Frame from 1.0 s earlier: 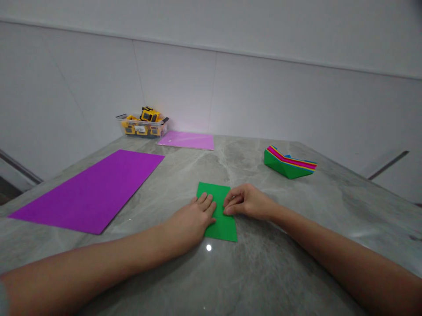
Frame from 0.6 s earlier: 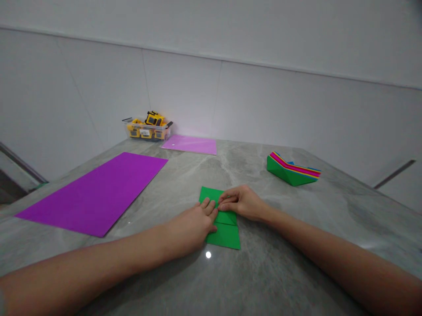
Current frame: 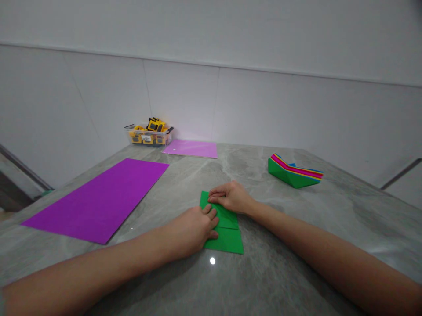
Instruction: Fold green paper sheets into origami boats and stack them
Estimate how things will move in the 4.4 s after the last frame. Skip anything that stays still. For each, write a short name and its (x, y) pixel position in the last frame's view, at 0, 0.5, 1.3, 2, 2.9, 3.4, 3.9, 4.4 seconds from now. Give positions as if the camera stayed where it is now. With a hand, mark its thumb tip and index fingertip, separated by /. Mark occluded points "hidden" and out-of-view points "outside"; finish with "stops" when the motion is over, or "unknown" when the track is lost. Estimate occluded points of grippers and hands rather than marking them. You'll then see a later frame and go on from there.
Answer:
green paper sheet: (222, 224) (221, 224) (220, 232) (217, 233) (204, 230) (217, 237) (221, 220) (220, 222)
right hand: (210, 199)/(208, 198) (203, 189)/(202, 190) (206, 179)/(208, 190) (212, 189)/(218, 195) (209, 199)/(212, 202) (207, 201)/(207, 207) (228, 205)/(217, 205) (219, 209)/(212, 208)

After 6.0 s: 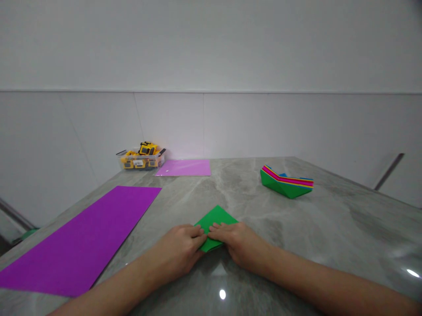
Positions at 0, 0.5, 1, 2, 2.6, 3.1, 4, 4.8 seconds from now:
green paper sheet: (216, 228) (214, 225) (209, 225) (210, 228) (205, 227) (206, 232) (206, 227) (210, 237)
left hand: (211, 251)/(217, 249) (205, 244)/(197, 253) (192, 233)/(205, 223) (203, 244)/(208, 249) (194, 236)/(216, 230) (186, 242)/(212, 236) (199, 236)/(193, 243) (204, 246)/(209, 251)
right hand: (223, 244)/(203, 241) (226, 245)/(214, 239) (219, 237)/(211, 226) (219, 240)/(216, 245) (217, 238)/(202, 230) (223, 251)/(202, 238) (221, 231)/(218, 238) (227, 244)/(216, 245)

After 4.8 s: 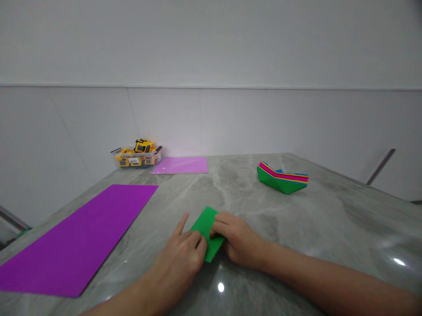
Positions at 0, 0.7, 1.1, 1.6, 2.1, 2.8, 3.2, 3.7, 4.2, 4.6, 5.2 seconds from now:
green paper sheet: (207, 233) (208, 220) (210, 212) (207, 223) (205, 241) (205, 237) (205, 242) (203, 228) (205, 225) (204, 225) (205, 217)
left hand: (200, 243)/(205, 247) (193, 229)/(192, 237) (186, 209)/(192, 219) (191, 220)/(200, 224) (195, 211)/(205, 224) (189, 208)/(199, 214) (196, 216)/(203, 217) (194, 218)/(199, 223) (199, 241)/(208, 227) (199, 243)/(212, 226) (195, 230)/(203, 219)
right hand: (224, 240)/(212, 242) (219, 227)/(222, 229) (216, 219)/(216, 217) (211, 228)/(211, 231) (212, 243)/(200, 236) (215, 241)/(199, 219) (214, 240)/(203, 228) (211, 236)/(211, 236) (217, 225)/(208, 223) (220, 225)/(204, 222) (226, 218)/(211, 216)

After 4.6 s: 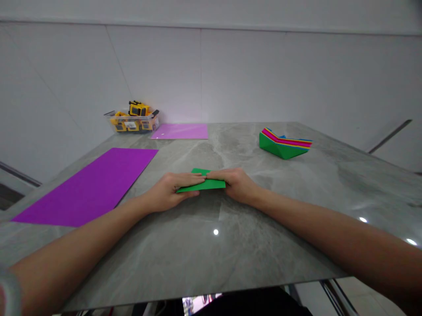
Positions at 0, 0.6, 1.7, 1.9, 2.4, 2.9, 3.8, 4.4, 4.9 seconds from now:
green paper sheet: (202, 181) (204, 175) (212, 180) (215, 171) (208, 182) (209, 177) (209, 181) (209, 188) (210, 174)
left hand: (198, 194)/(210, 181) (194, 184)/(202, 176) (198, 195)/(199, 192) (193, 170)/(194, 175) (200, 183)/(206, 175) (188, 196)/(207, 168) (188, 192)/(204, 187) (198, 188)/(208, 180) (204, 193)/(201, 187)
right hand: (218, 182)/(203, 179) (224, 177)/(210, 175) (219, 189)/(199, 183) (221, 180)/(202, 172) (211, 200)/(194, 188) (209, 198)/(197, 184) (212, 194)/(198, 187) (213, 205)/(199, 201) (211, 190)/(203, 183)

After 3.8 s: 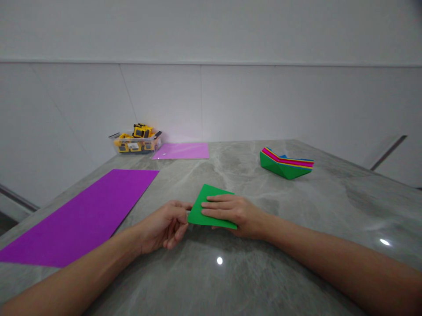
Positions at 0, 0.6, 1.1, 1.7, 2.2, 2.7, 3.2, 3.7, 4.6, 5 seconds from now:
green paper sheet: (212, 207) (212, 216) (214, 202) (211, 203) (211, 210) (207, 186) (211, 196) (206, 219) (209, 218) (206, 215)
left hand: (189, 222)/(207, 214) (201, 217)/(211, 207) (208, 226)/(204, 216) (204, 215)/(185, 229) (211, 225)/(207, 227) (206, 208)/(208, 220) (212, 219)/(206, 237) (212, 224)/(205, 241) (215, 230)/(214, 239) (211, 219)/(208, 233)
right hand: (216, 223)/(201, 214) (217, 238)/(202, 233) (214, 220)/(206, 211) (219, 204)/(234, 221) (216, 206)/(219, 217) (213, 196)/(227, 167) (212, 206)/(219, 200) (210, 214)/(224, 210) (212, 221)/(209, 219) (212, 214)/(206, 216)

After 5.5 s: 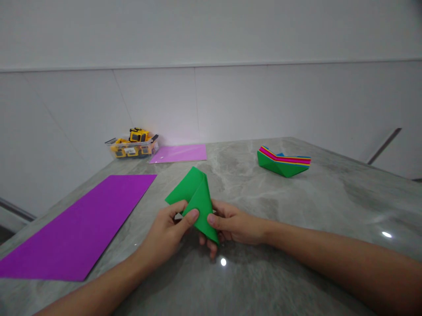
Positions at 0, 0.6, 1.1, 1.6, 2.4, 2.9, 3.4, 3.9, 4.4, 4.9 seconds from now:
green paper sheet: (196, 204) (191, 201) (193, 201) (194, 200) (183, 219) (195, 248) (203, 230) (201, 262) (205, 196) (207, 214)
left hand: (201, 211)/(198, 226) (196, 207)/(190, 223) (197, 208)/(192, 225) (195, 206)/(188, 219) (168, 181)/(171, 183) (198, 215)/(207, 224) (212, 230)/(206, 197) (198, 210)/(201, 222) (201, 212)/(188, 218) (205, 226)/(200, 243)
right hand: (209, 218)/(196, 218) (208, 222)/(203, 230) (204, 232)/(211, 238) (203, 231)/(210, 232) (213, 222)/(223, 224) (215, 199)/(225, 206) (205, 217)/(209, 224) (202, 247)/(215, 264) (210, 205)/(213, 209) (209, 213)/(220, 220)

